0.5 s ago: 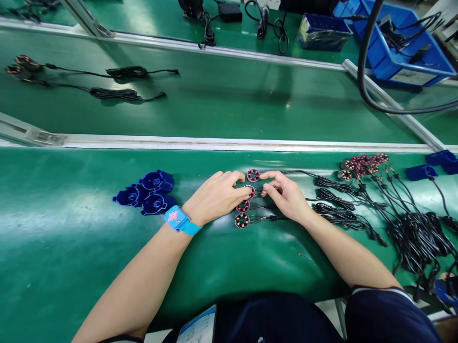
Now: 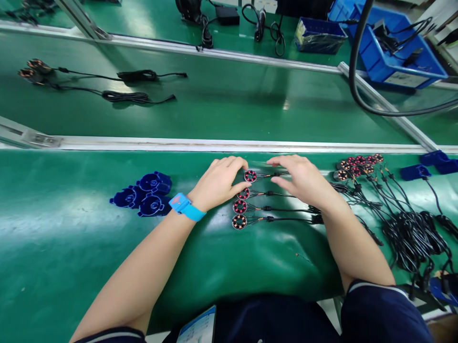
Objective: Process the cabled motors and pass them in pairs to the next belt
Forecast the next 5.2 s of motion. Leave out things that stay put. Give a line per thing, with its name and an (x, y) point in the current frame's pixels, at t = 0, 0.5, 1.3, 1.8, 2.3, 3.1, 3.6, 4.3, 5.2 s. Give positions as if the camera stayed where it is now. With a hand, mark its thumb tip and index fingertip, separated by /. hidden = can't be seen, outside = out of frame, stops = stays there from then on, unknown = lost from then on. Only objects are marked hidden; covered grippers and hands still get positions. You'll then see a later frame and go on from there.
round red motor with black cable: (250, 176) (248, 177) (243, 182) (243, 181) (244, 181) (244, 182) stops
left hand: (250, 184)/(247, 173) (247, 184)/(249, 169) (250, 185)/(249, 181) (248, 175)/(249, 171) (251, 172)/(252, 173) (243, 190)/(240, 189) (245, 190)/(247, 184) (232, 175)/(229, 168) unknown
right hand: (273, 179)/(267, 166) (259, 172)/(258, 177) (261, 180)/(254, 168) (261, 181)/(255, 168) (263, 181)/(256, 167) (331, 202)/(331, 202) (341, 198)/(336, 195) (341, 194)/(337, 188) (274, 129)/(269, 113)

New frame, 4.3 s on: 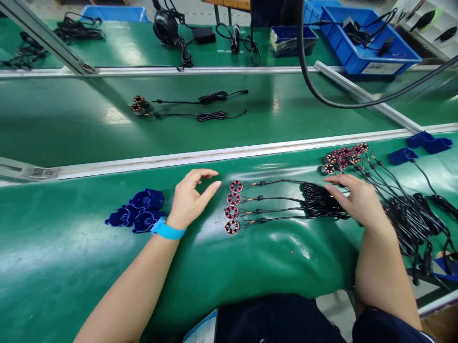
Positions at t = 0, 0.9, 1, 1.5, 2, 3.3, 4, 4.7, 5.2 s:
round copper-coil motor with black cable: (140, 101) (140, 101) (140, 101) (140, 101) (176, 90) (238, 156) (239, 160) stops
round copper-coil motor with black cable: (136, 109) (136, 109) (136, 109) (136, 109) (173, 94) (236, 166) (231, 170) stops
right hand: (328, 186)/(324, 181) (257, 131)/(251, 117) (249, 126)/(241, 109) (240, 114)/(239, 89) (250, 113)/(252, 101) (278, 174)/(271, 170) (245, 175)/(245, 173) (245, 173)/(245, 176) (244, 171)/(245, 173)

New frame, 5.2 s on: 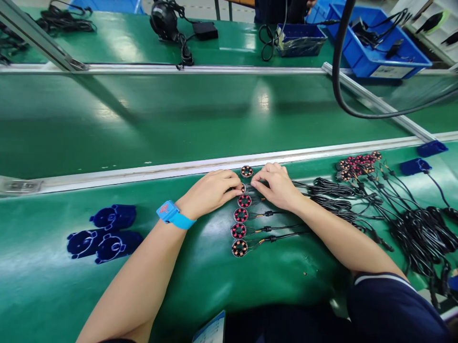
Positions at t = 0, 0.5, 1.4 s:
left hand: (242, 191)/(239, 193) (242, 178)/(244, 176) (243, 179)/(245, 178)
right hand: (252, 183)/(252, 184) (263, 167)/(259, 169) (258, 171)/(258, 176)

